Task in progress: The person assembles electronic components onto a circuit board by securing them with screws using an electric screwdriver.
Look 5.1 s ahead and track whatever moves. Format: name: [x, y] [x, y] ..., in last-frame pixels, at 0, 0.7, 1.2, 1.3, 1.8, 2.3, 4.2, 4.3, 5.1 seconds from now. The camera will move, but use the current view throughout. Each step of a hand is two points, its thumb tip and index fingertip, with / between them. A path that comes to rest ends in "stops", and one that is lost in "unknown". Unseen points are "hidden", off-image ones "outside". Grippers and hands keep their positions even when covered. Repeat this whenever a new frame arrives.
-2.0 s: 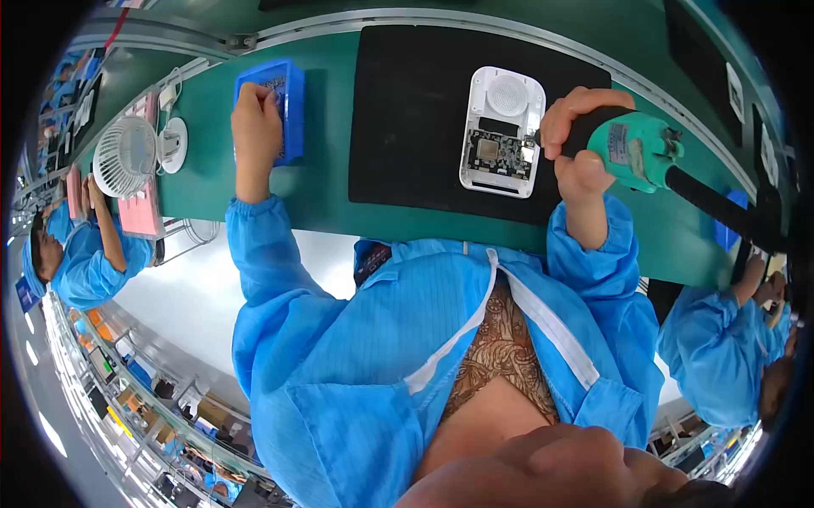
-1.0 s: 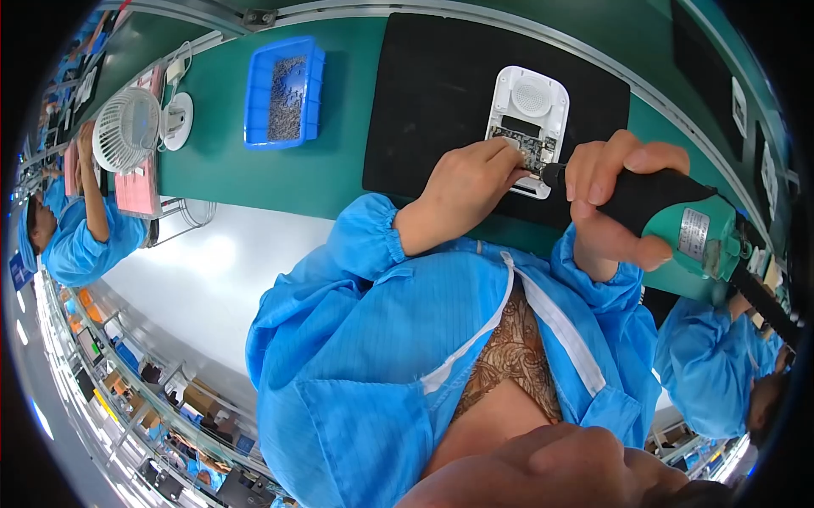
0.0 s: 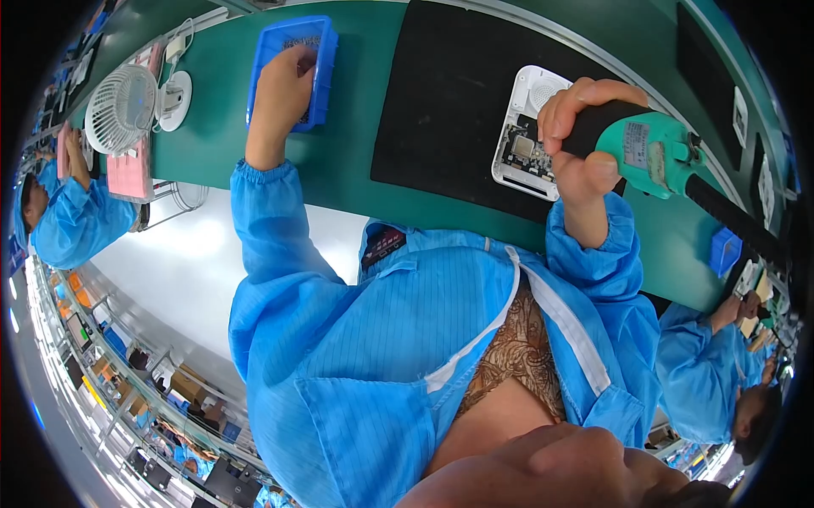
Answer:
green and black electric screwdriver: [630, 146] [663, 182] [696, 264] [696, 266] [669, 252] [660, 253] [676, 273] [675, 265] [624, 160]
white housing with circuit board: [534, 132] [534, 132] [534, 132] [534, 132] [534, 132] [534, 132] [557, 137] [555, 136] [541, 131]
left hand: [318, 62]/[317, 53] [372, 73]/[381, 51] [541, 183]/[543, 173] [540, 184]/[541, 173] [396, 52]/[387, 40] [306, 78]/[305, 71] [533, 191]/[537, 173] [533, 188]/[536, 168] [507, 188]/[523, 171]
right hand: [608, 169]/[583, 82] [657, 244]/[625, 110] [652, 285]/[688, 212] [631, 264]/[685, 215] [646, 307]/[652, 189] [634, 296]/[641, 189] [648, 347]/[662, 213] [646, 341]/[658, 202] [597, 195]/[572, 96]

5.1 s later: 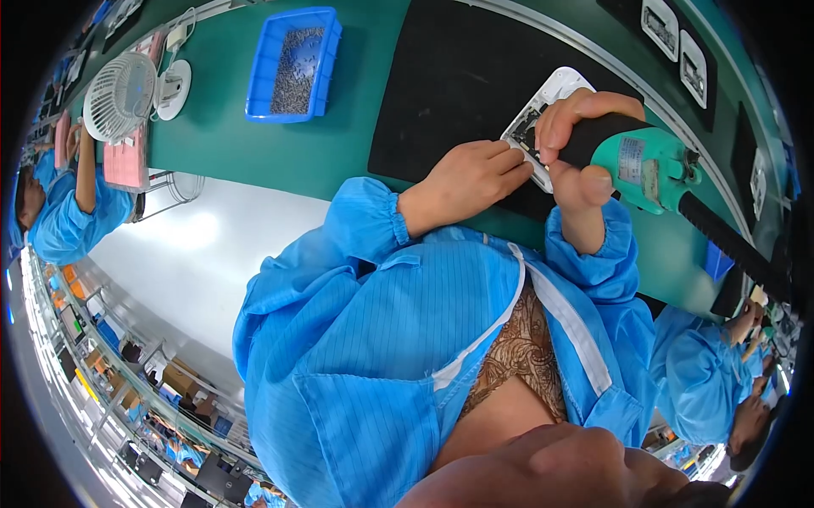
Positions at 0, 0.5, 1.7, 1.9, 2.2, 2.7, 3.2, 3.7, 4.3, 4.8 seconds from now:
green and black electric screwdriver: [630, 159] [591, 142] [741, 248] [746, 232] [751, 254] [751, 244] [742, 253] [721, 191] [733, 237] [741, 292]
white housing with circuit board: [546, 127] [574, 118] outside outside outside outside outside outside hidden hidden
white housing with circuit board: hidden hidden [773, 196] [773, 196] [773, 196] [756, 176] [688, 161] [608, 167] stops
left hand: [510, 182]/[527, 166] [510, 188]/[522, 176] [669, 40]/[682, 39] [716, 118]/[725, 119] [733, 174]/[746, 174] [737, 167]/[737, 166] [628, 171]/[638, 171] [511, 137]/[510, 113] [353, 41]/[350, 36] [597, 179]/[610, 171]
right hand: [604, 191]/[581, 94] [524, 162]/[551, 106] [737, 246]/[734, 215] [750, 240]/[735, 208] [754, 273]/[742, 231] [755, 260]/[739, 220] [746, 268]/[732, 229] [699, 175]/[708, 157] [730, 245]/[723, 191] [729, 341]/[742, 244]

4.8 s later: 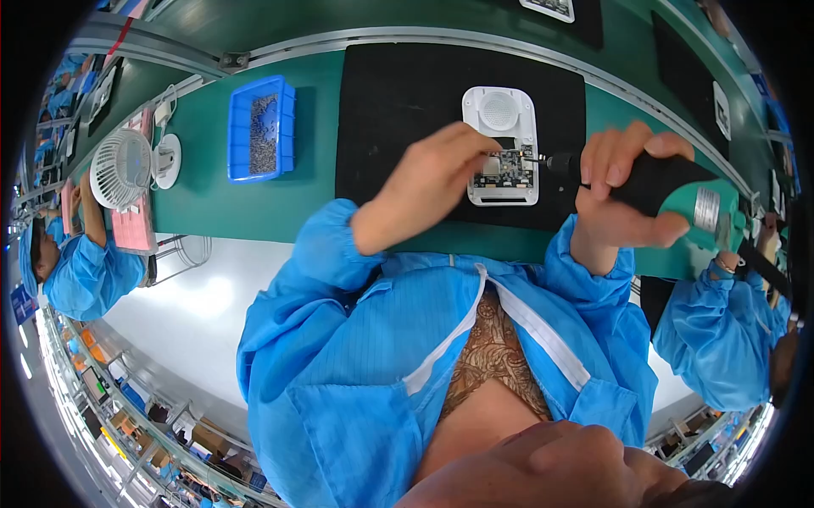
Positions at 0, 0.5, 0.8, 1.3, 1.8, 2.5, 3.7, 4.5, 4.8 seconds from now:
green and black electric screwdriver: [674, 194] [674, 213] [660, 211] [630, 148] [622, 144] [647, 169] [667, 240] [639, 227] [635, 221]
left hand: [479, 159]/[488, 147] [517, 179]/[512, 171] [516, 182]/[513, 170] [270, 108]/[266, 104] [276, 120]/[274, 116] [413, 137]/[428, 123] [518, 194]/[513, 185] [258, 116]/[251, 110] [266, 114]/[264, 110]
right hand: [685, 263]/[651, 141] [676, 299]/[657, 158] [661, 286]/[634, 154] [621, 168]/[599, 100] [607, 163]/[589, 102] [648, 218]/[612, 119] [647, 317]/[647, 189] [625, 273]/[612, 171] [619, 260]/[606, 164]

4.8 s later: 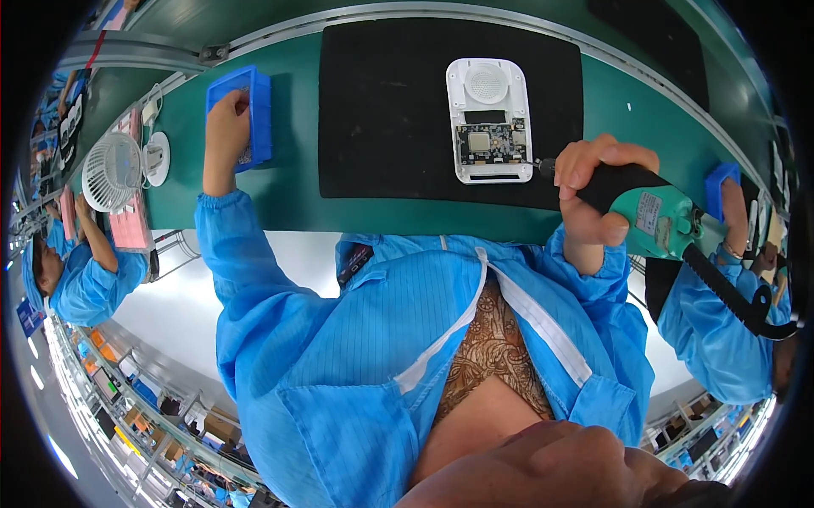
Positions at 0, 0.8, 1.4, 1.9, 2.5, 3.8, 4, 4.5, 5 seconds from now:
green and black electric screwdriver: [639, 206] [612, 188] [639, 217] [636, 215] [562, 109] [536, 99] [549, 99] [549, 94] [640, 155]
left hand: [251, 102]/[249, 98] [239, 90]/[238, 84] [469, 154]/[472, 141] [478, 161]/[475, 150] [244, 108]/[240, 100] [245, 103]/[241, 101] [243, 102]/[243, 91] [234, 104]/[234, 96] [460, 148]/[460, 137]
right hand: [620, 249]/[607, 141] [588, 233]/[569, 133] [617, 320]/[601, 144] [624, 320]/[598, 150] [547, 140]/[510, 60] [484, 130]/[481, 59] [520, 134]/[492, 54] [519, 124]/[495, 49] [667, 276]/[616, 84]

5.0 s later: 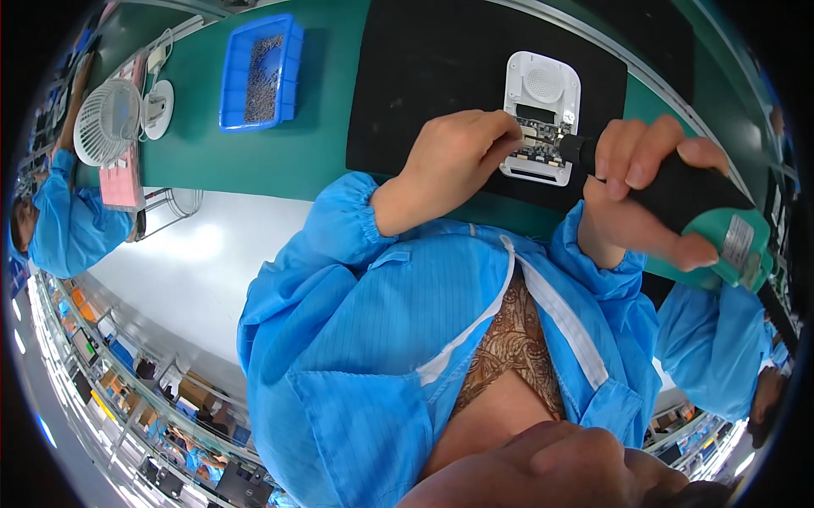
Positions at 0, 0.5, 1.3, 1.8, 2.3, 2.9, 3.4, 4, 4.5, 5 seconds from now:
green and black electric screwdriver: [700, 212] [709, 229] [707, 239] [705, 249] [693, 246] [682, 198] [658, 164] [637, 155] [664, 191] [689, 240]
white housing with circuit board: [539, 118] [539, 118] [539, 118] [539, 118] [539, 118] [539, 118] [539, 118] [539, 118] [558, 134] [549, 128]
left hand: [512, 145]/[514, 135] [300, 67]/[292, 48] [530, 153]/[522, 141] [522, 153]/[514, 142] [530, 156]/[522, 146] [425, 67]/[413, 37] [292, 56]/[288, 52] [277, 44]/[277, 36] [528, 168]/[524, 156] [529, 161]/[525, 150]
right hand: [694, 313]/[699, 149] [698, 309]/[703, 158] [692, 330]/[715, 187] [687, 335]/[713, 193] [671, 333]/[697, 193] [666, 269]/[656, 122] [649, 195]/[621, 94] [575, 171]/[591, 104] [648, 226]/[630, 106] [676, 325]/[684, 174]

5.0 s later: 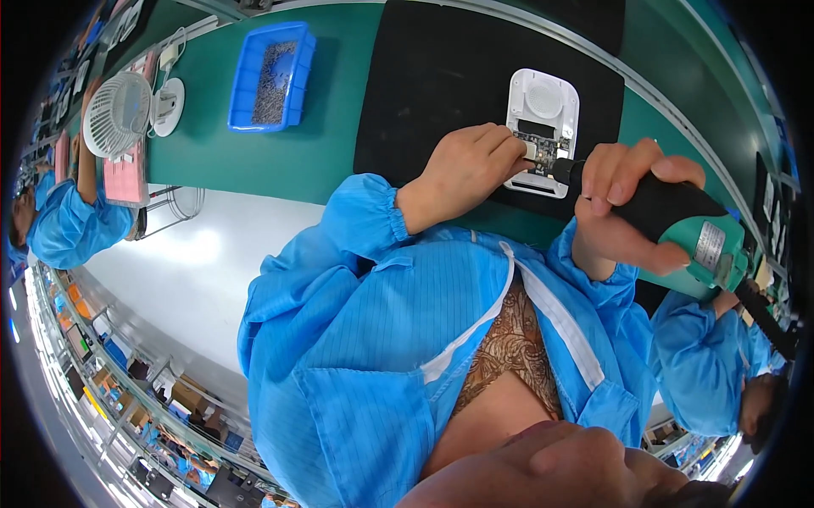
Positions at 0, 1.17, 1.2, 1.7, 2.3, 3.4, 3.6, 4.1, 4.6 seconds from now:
green and black electric screwdriver: [678, 226] [646, 218] [645, 219] [624, 211] [608, 207] [717, 223] [716, 218] [728, 234] [723, 222]
white housing with circuit board: [542, 133] [543, 134] [543, 135] [544, 134] [545, 131] outside outside [578, 134] [594, 144]
left hand: [522, 165]/[518, 154] [524, 201]/[531, 134] [523, 201]/[530, 134] [524, 196]/[530, 135] [528, 193]/[531, 134] outside outside [488, 178]/[502, 160] outside
right hand: [670, 312]/[669, 162] [634, 286]/[620, 150] [631, 286]/[617, 151] [600, 264]/[590, 146] [554, 237]/[560, 154] [713, 241]/[701, 171] [715, 233]/[700, 170] [724, 246]/[713, 183] [720, 229]/[706, 167]

